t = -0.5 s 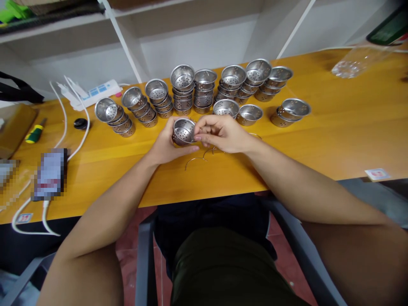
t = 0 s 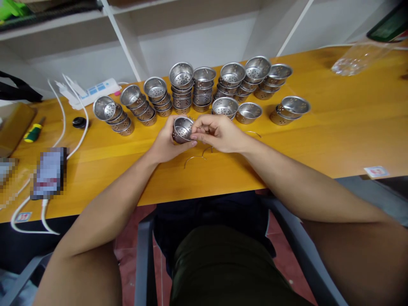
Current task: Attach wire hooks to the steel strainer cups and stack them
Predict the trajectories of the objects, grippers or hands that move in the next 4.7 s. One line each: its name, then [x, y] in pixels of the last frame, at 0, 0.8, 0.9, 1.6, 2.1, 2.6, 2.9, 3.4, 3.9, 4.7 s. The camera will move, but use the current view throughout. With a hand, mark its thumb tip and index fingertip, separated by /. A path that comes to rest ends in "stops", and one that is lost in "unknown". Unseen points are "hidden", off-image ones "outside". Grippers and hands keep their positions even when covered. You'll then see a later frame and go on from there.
perforated steel strainer cup: [183, 130] [183, 128] [181, 125] [97, 85] [115, 88] [126, 90] [124, 92] [124, 92] [127, 91] [130, 89]
left hand: [197, 147]/[187, 119] [196, 145]/[185, 116] [194, 143]/[182, 113] [125, 104]/[82, 71] unknown
right hand: [187, 144]/[193, 137] [189, 140]/[190, 127] [189, 136]/[188, 123] [191, 133]/[186, 110] [191, 131]/[187, 116] [192, 130]/[187, 119] [192, 128]/[189, 117] [193, 127]/[189, 122] [190, 133]/[185, 131] [156, 130]/[145, 114]

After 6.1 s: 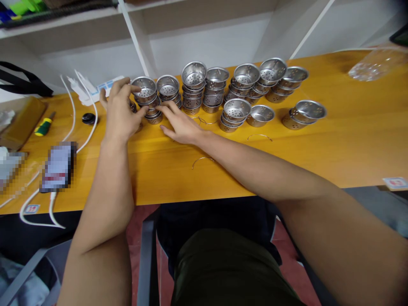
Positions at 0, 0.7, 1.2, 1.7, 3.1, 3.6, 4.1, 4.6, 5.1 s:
perforated steel strainer cup: [237, 110] [237, 110] [237, 110] [237, 110] [231, 111] [235, 109] [204, 113] [196, 117] [199, 119]
thin curved wire hook: hidden hidden hidden [237, 109] [271, 134] [268, 83] [238, 73] [206, 101] [202, 108]
left hand: [156, 102]/[144, 91] [146, 103]/[139, 87] [160, 107]/[158, 97] [179, 139]/[179, 143] [233, 125]/[230, 104] [241, 123]/[236, 99] [211, 130]/[199, 99] [206, 133]/[190, 105] [208, 136]/[195, 107]
right hand: [163, 126]/[151, 110] [163, 124]/[154, 107] [173, 119]/[177, 120] [227, 119]/[227, 119] [256, 135]/[262, 134] [244, 81]/[262, 82] [222, 65]/[229, 64] [202, 104]/[202, 103] [198, 112]/[198, 110]

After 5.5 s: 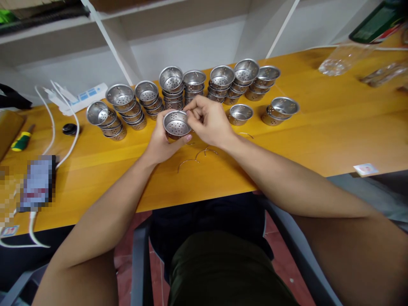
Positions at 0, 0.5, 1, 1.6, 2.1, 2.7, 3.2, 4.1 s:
perforated steel strainer cup: [177, 124] [179, 128] [178, 129] [172, 127] [174, 129] [174, 129] [169, 126] [194, 58]
thin curved wire hook: [182, 112] [183, 118] [182, 120] [180, 127] [180, 127] [179, 129] [174, 125] hidden
left hand: [192, 141]/[176, 112] [196, 140]/[178, 117] [197, 139]/[178, 120] [185, 134]/[176, 123] [192, 142]/[175, 122] [192, 141]/[175, 123] [188, 136]/[170, 115] [187, 136]/[173, 112]
right hand: [179, 116]/[181, 115] [180, 121]/[182, 119] [182, 120]/[180, 122] [180, 132]/[180, 129] [181, 133]/[181, 128] [178, 138]/[182, 132] [178, 133]/[177, 126] [193, 70]/[196, 52]

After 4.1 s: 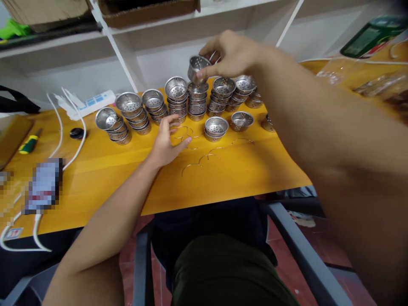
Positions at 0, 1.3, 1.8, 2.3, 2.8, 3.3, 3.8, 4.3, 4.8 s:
perforated steel strainer cup: [199, 69] [200, 79] stops
perforated steel strainer cup: [215, 136] [201, 139] [187, 132] [172, 123] stops
perforated steel strainer cup: [216, 127] [205, 130] [216, 119] [217, 126] [224, 125] stops
left hand: [191, 141]/[178, 118] [195, 149]/[185, 121] [194, 145]/[182, 122] [185, 135]/[167, 112] [188, 138]/[170, 113] [187, 136]/[169, 113] [191, 140]/[174, 114] [189, 139]/[169, 111] [190, 140]/[171, 113]
right hand: [198, 79]/[200, 63] [203, 144]/[195, 124] [212, 131]/[203, 112] [206, 132]/[200, 128] [208, 143]/[207, 147] [205, 144]/[205, 144] [204, 146]/[202, 145] stops

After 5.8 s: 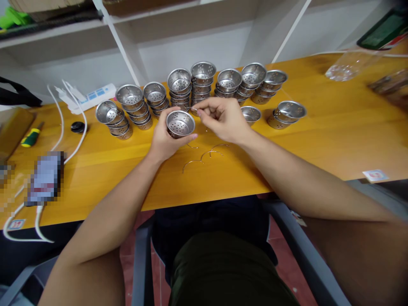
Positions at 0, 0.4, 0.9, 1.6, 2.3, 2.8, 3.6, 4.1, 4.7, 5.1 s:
perforated steel strainer cup: [180, 124] [185, 123] [181, 126] [187, 130] [184, 129] [182, 125] [233, 65] [282, 66] [280, 70] [280, 70]
thin curved wire hook: [193, 109] [198, 105] [190, 115] [191, 122] [189, 129] [186, 125] hidden hidden hidden hidden
left hand: [196, 140]/[178, 110] [197, 143]/[183, 110] [199, 141]/[182, 113] [203, 147]/[189, 119] [199, 142]/[189, 120] [197, 137]/[183, 115] [197, 141]/[184, 114] [194, 139]/[187, 118] [194, 139]/[188, 119] [191, 141]/[188, 119]
right hand: [188, 112]/[189, 112] [192, 110]/[191, 107] [188, 122]/[185, 121] [190, 123]/[185, 121] [189, 138]/[194, 129] [187, 133]/[188, 121] [210, 102]/[215, 63] [270, 78]/[280, 67] [278, 71]/[282, 59] [220, 131]/[211, 113]

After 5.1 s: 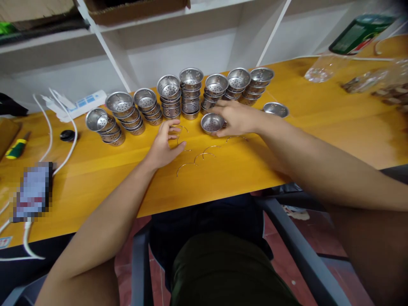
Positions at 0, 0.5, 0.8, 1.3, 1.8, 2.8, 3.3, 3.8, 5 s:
perforated steel strainer cup: [212, 124] [176, 132] [177, 134] [173, 132] [171, 133] [170, 133] [170, 134] [171, 134] [169, 137]
thin curved wire hook: [237, 138] [237, 138] [237, 138] [234, 143] [231, 144] [175, 114] [176, 121] [177, 121] [175, 136]
left hand: [184, 145]/[179, 124] [188, 145]/[175, 117] [190, 146]/[175, 119] [189, 146]/[172, 120] [187, 145]/[170, 120] [189, 144]/[170, 122] [188, 144]/[171, 122] stops
right hand: [212, 133]/[202, 117] [215, 134]/[210, 128] [244, 135]/[241, 139] [240, 145]/[240, 146] [235, 146]/[240, 143] [175, 117]/[174, 116] [179, 124]/[174, 124] [175, 122]/[174, 123] [178, 141]/[182, 132]

